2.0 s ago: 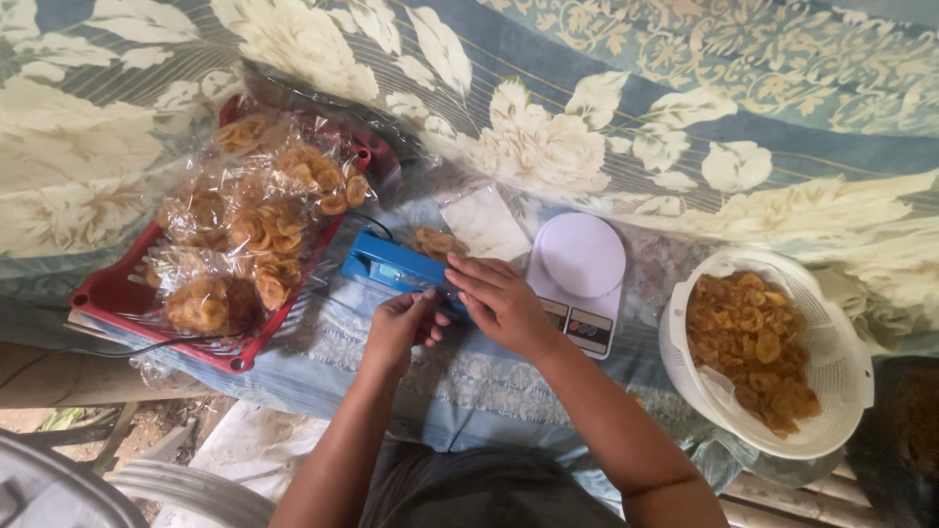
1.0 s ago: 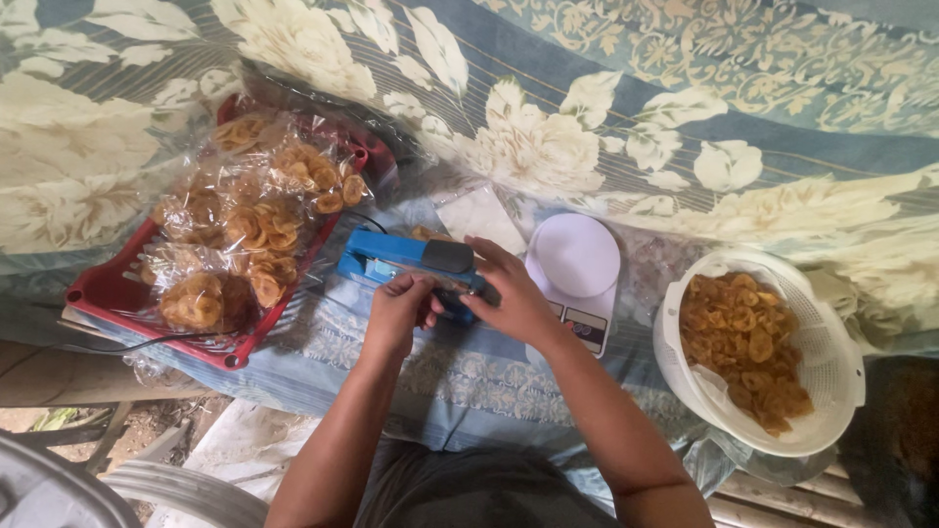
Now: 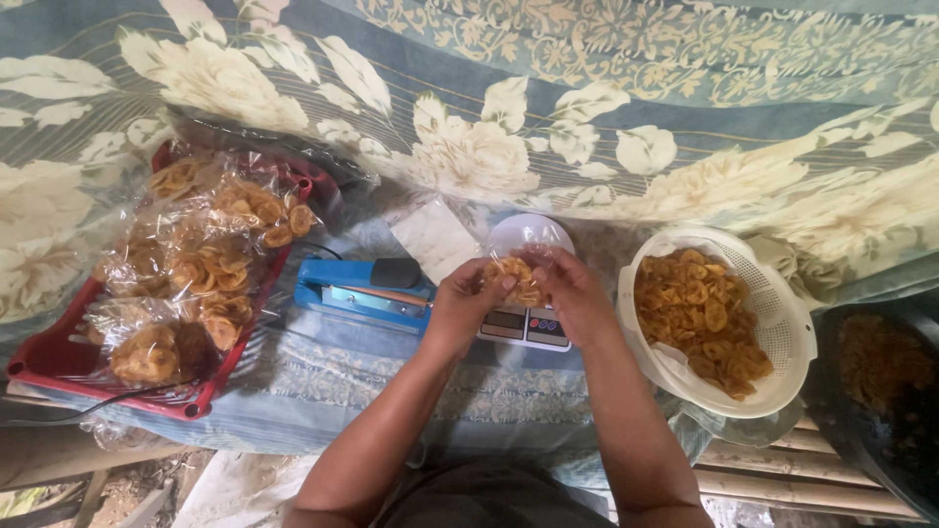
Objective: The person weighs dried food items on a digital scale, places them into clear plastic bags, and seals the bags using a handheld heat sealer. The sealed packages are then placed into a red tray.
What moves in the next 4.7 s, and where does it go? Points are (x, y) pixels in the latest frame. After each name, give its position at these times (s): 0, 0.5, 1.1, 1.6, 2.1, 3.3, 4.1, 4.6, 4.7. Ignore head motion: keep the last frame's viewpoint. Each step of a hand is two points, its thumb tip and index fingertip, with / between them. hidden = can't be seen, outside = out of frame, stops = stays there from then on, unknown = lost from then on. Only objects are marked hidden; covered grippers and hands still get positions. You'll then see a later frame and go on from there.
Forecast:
clear bag filled with banana chips: (514, 276) (517, 274) (193, 180) (208, 192) stops
clear plastic bag: (436, 238) (436, 238) (436, 238) (436, 238) (433, 237) (590, 313) (618, 317) (642, 304) (635, 302)
left hand: (508, 282)/(510, 267) (507, 293)/(505, 274) (203, 200)/(144, 164) (342, 296)/(345, 279) (448, 346)/(451, 332) (568, 308)/(561, 320) (580, 317)/(584, 304) (609, 304)/(618, 285) (609, 299)/(611, 284)
right hand: (538, 271)/(529, 252) (544, 279)/(539, 252) (556, 290)/(544, 270) (521, 306)/(513, 290) (465, 278)/(457, 264) (597, 340)/(621, 322) (625, 339)/(617, 322) (742, 311)/(758, 300) (745, 311)/(759, 301)

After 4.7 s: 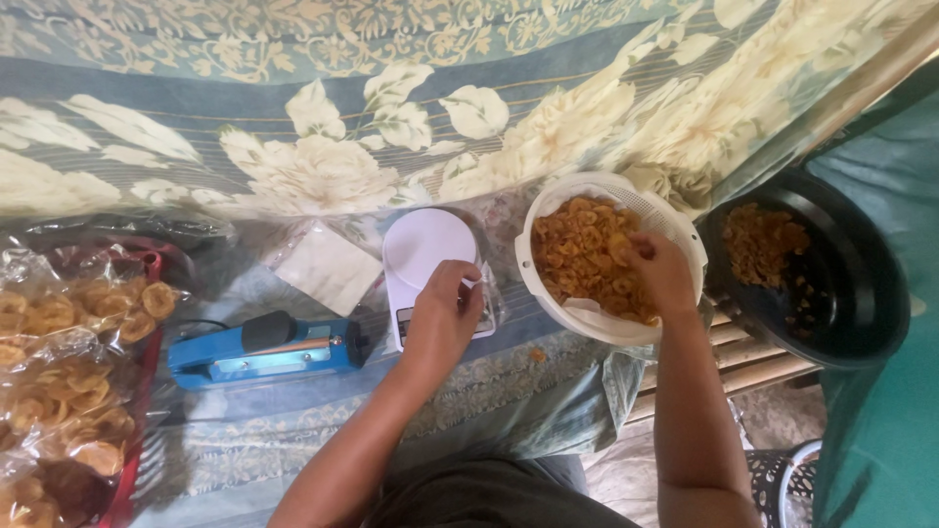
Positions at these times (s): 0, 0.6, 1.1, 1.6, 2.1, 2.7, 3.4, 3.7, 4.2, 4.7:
clear plastic bag: (483, 293) (463, 303) (458, 261) (458, 258) (461, 252) (460, 243) (482, 268) (467, 252) (467, 253) (480, 256)
banana chip: (624, 252) (494, 270) (478, 227) (475, 224) hidden hidden hidden hidden hidden hidden
left hand: (480, 290)/(476, 276) (462, 281)/(460, 277) (446, 244)/(456, 220) (449, 246)/(458, 219) (450, 247)/(464, 227) (455, 246)/(460, 222) (477, 259)/(489, 232) (460, 261)/(464, 229) (455, 256)/(464, 230) (476, 261)/(485, 235)
right hand: (621, 250)/(631, 236) (492, 279)/(496, 272) (479, 236)/(481, 229) (477, 236)/(482, 225) (476, 257)/(483, 250) (584, 232)/(596, 224) (496, 258)/(492, 241) (521, 234)/(518, 218) (598, 238)/(599, 229) (515, 239)/(516, 225)

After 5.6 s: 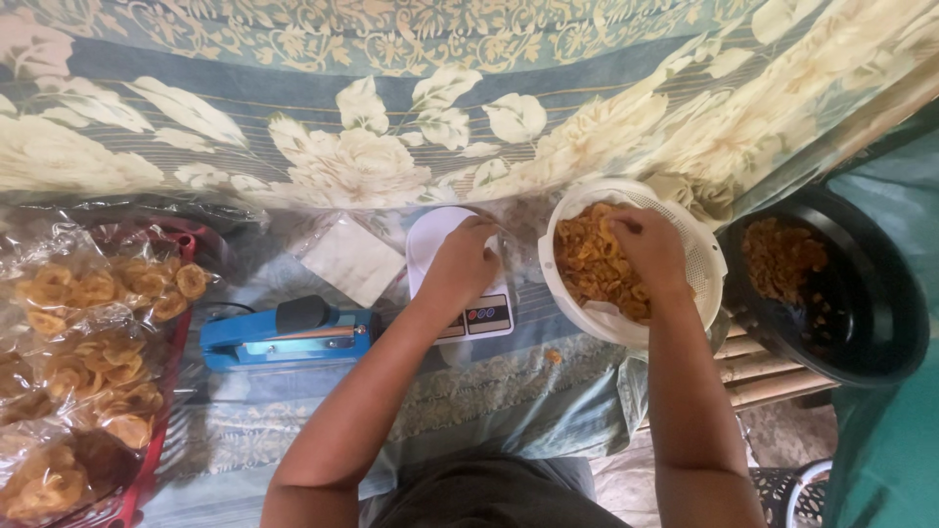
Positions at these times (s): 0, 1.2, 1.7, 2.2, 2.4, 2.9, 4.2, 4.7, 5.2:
clear plastic bag: (503, 249) (503, 251) (501, 247) (504, 247) (508, 254) (516, 258) (528, 260) (504, 244) (510, 254)
banana chip: hidden hidden hidden hidden (570, 231) (514, 242) hidden hidden hidden
left hand: (486, 252)/(498, 226) (493, 253)/(499, 228) (488, 245)/(492, 221) (498, 249)/(500, 227) (500, 255)/(501, 232) (503, 252)/(509, 229) (512, 252)/(519, 227) (489, 244)/(493, 218) (499, 253)/(505, 227)
right hand: (610, 224)/(612, 213) (560, 224)/(559, 213) (555, 234)/(558, 234) (554, 233)/(556, 230) (569, 225)/(575, 220) (531, 232)/(533, 225) (540, 237)/(542, 230) (600, 221)/(599, 217) (607, 220)/(612, 214)

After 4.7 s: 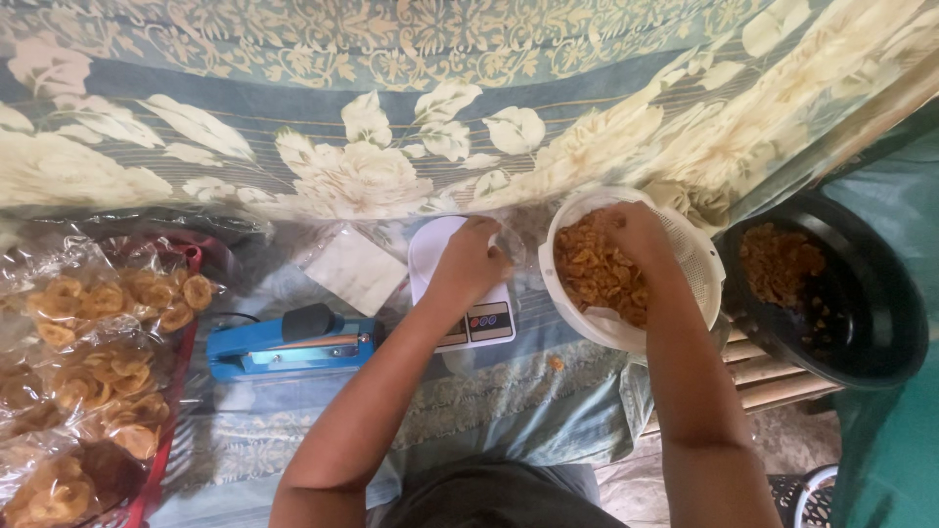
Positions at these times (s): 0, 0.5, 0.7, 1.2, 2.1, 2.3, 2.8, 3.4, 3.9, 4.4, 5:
clear plastic bag: (508, 251) (514, 260) (518, 260) (506, 255) (503, 259) (489, 251) (484, 248) (494, 257) (500, 260) (490, 257) (485, 256)
left hand: (493, 251)/(497, 225) (503, 259)/(509, 234) (510, 270)/(511, 242) (495, 254)/(499, 227) (498, 254)/(503, 231) (479, 240)/(486, 217) (473, 245)/(481, 224) (484, 249)/(490, 226) (490, 252)/(497, 229) (481, 248)/(489, 229) (478, 247)/(485, 225)
right hand: (601, 228)/(601, 224) (609, 226)/(613, 221) (613, 222)/(622, 216) (573, 221)/(574, 214) (505, 246)/(504, 233) (503, 258)/(495, 233) (638, 219)/(639, 207) (603, 240)/(606, 221) (601, 228)/(598, 217) (504, 253)/(501, 245) (608, 261)/(609, 235)

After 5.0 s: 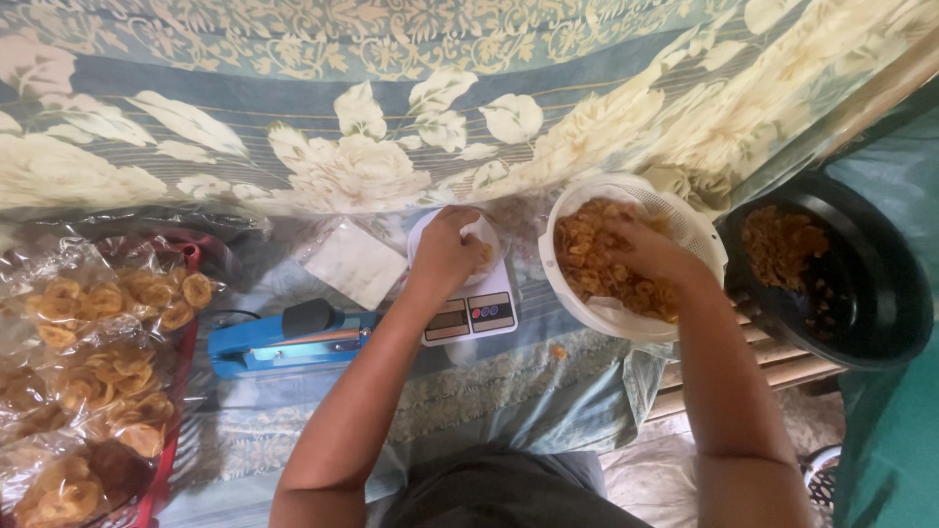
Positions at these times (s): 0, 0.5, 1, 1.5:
clear plastic bag: (480, 249) (488, 248) (506, 251) (485, 238)
left hand: (472, 241)/(478, 218) (476, 237)/(484, 217) (498, 239)/(504, 215) (475, 233)/(480, 209)
right hand: (606, 250)/(606, 224) (639, 232)/(638, 217) (554, 225)/(550, 213) (647, 233)/(647, 225)

